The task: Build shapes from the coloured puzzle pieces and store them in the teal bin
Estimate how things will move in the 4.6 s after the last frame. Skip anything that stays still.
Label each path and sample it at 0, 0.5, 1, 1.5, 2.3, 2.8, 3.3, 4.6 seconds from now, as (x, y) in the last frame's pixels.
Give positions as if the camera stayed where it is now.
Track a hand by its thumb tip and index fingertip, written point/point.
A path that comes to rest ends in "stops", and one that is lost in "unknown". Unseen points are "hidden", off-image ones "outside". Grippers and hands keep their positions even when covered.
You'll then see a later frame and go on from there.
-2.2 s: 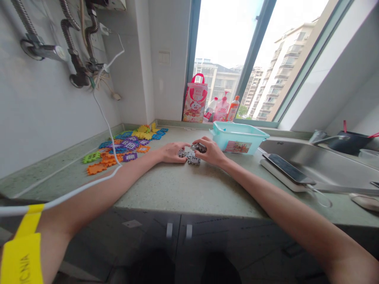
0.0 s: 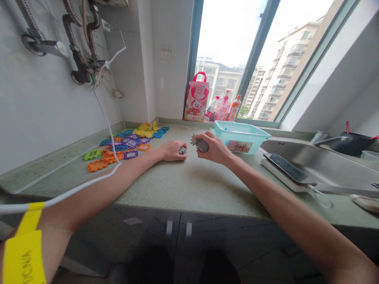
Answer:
stack of grey puzzle pieces: (201, 144) (256, 119) (243, 124) hidden hidden hidden hidden hidden
small stack of grey puzzle pieces: (183, 150) (183, 150) (182, 150) (182, 150) (183, 149) (193, 148) (236, 120) hidden
left hand: (186, 155)/(186, 151) (186, 156)/(186, 151) (185, 156)/(186, 151) (186, 156)/(186, 151) (188, 157)/(189, 144) (191, 152)/(200, 138) (191, 155)/(200, 133) (188, 155)/(187, 143)
right hand: (199, 151)/(194, 139) (247, 123)/(255, 113) (238, 126)/(239, 122) (235, 126)/(245, 122) (233, 126)/(235, 121) (187, 150)/(188, 151) (229, 122)/(231, 120) (230, 128)/(227, 119)

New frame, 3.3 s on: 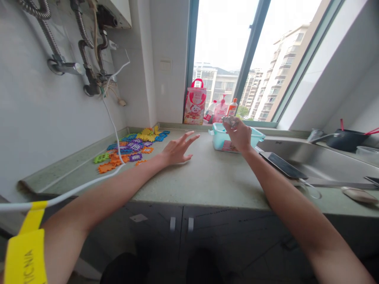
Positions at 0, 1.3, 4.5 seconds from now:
left hand: (190, 155)/(198, 136) (188, 156)/(187, 145) unknown
right hand: (224, 124)/(226, 122) (225, 130)/(222, 121) (207, 150)/(205, 153)

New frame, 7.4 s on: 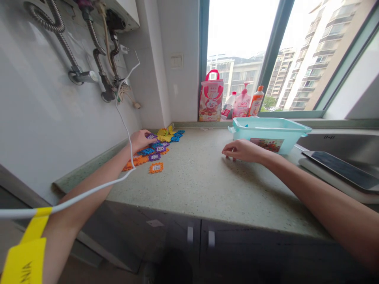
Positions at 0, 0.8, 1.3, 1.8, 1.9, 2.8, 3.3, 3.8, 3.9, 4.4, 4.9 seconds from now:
bunch of purple puzzle pieces: (152, 137) (154, 131) (185, 153) (193, 165) (192, 165) (206, 163) stops
blue square puzzle piece: hidden hidden hidden (175, 155) (175, 155) (175, 155) (175, 155) (175, 155) (175, 155) (175, 155) (193, 154)
cluster of purple puzzle pieces: hidden hidden hidden hidden hidden hidden (154, 139) (161, 149) (162, 147) (166, 158) (192, 161)
purple square puzzle piece: hidden hidden hidden hidden hidden (154, 158) (154, 158) (154, 158) (154, 158) (167, 158) (182, 159)
left hand: (158, 140)/(151, 136) (157, 135)/(160, 128) (180, 148)/(191, 139) (186, 153)/(191, 146) (186, 154)/(191, 147) (160, 143)/(161, 139) (159, 143)/(157, 135) (164, 154)/(165, 146) (164, 152)/(165, 145) (168, 163)/(169, 157) (176, 152)/(187, 150)
right hand: (222, 154)/(224, 157) (223, 154)/(224, 158) (214, 158)/(208, 151) (196, 173)/(192, 152) (196, 173)/(191, 153) (203, 158)/(197, 148) (208, 156)/(205, 147) (209, 159)/(204, 151) stops

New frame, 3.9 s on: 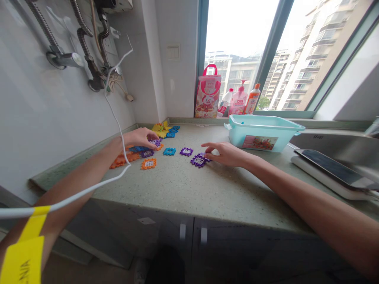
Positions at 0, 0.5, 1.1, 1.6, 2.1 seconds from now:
blue square puzzle piece: (169, 151) (169, 151) (188, 150) stops
cluster of purple puzzle pieces: (155, 143) (159, 154) (186, 158) stops
purple square puzzle piece: (147, 154) (161, 155) (176, 156) stops
orange square puzzle piece: hidden hidden (178, 148) (161, 147) (155, 152)
left hand: (157, 148)/(158, 141) (161, 159)/(163, 153) (170, 148)/(182, 146) (158, 154)/(159, 150) (160, 143)/(163, 143)

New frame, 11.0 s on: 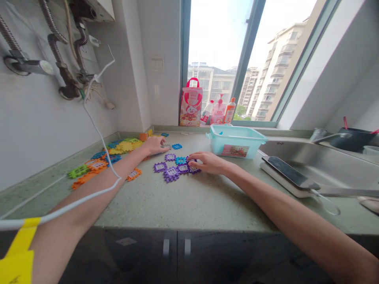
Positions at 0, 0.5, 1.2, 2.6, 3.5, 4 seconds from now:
bunch of purple puzzle pieces: (192, 168) (192, 168) (192, 168) (192, 168) (195, 169) (194, 156)
purple square puzzle piece: (177, 156) (177, 156) (177, 156) (195, 160) (197, 166) hidden
purple square puzzle piece: (160, 166) (160, 166) (160, 166) (160, 166) (172, 162) (169, 159)
grey puzzle piece: (166, 147) (193, 152) hidden hidden hidden hidden
left hand: (168, 149)/(165, 143) (192, 157)/(196, 146) (168, 149)/(172, 149) (161, 156)/(160, 154) (173, 166)/(172, 159) (168, 163)/(167, 158)
right hand: (188, 164)/(185, 161) (192, 148)/(190, 149) (217, 137)/(208, 130) (199, 163)/(196, 162) (199, 173)/(192, 168) (195, 163)/(193, 156)

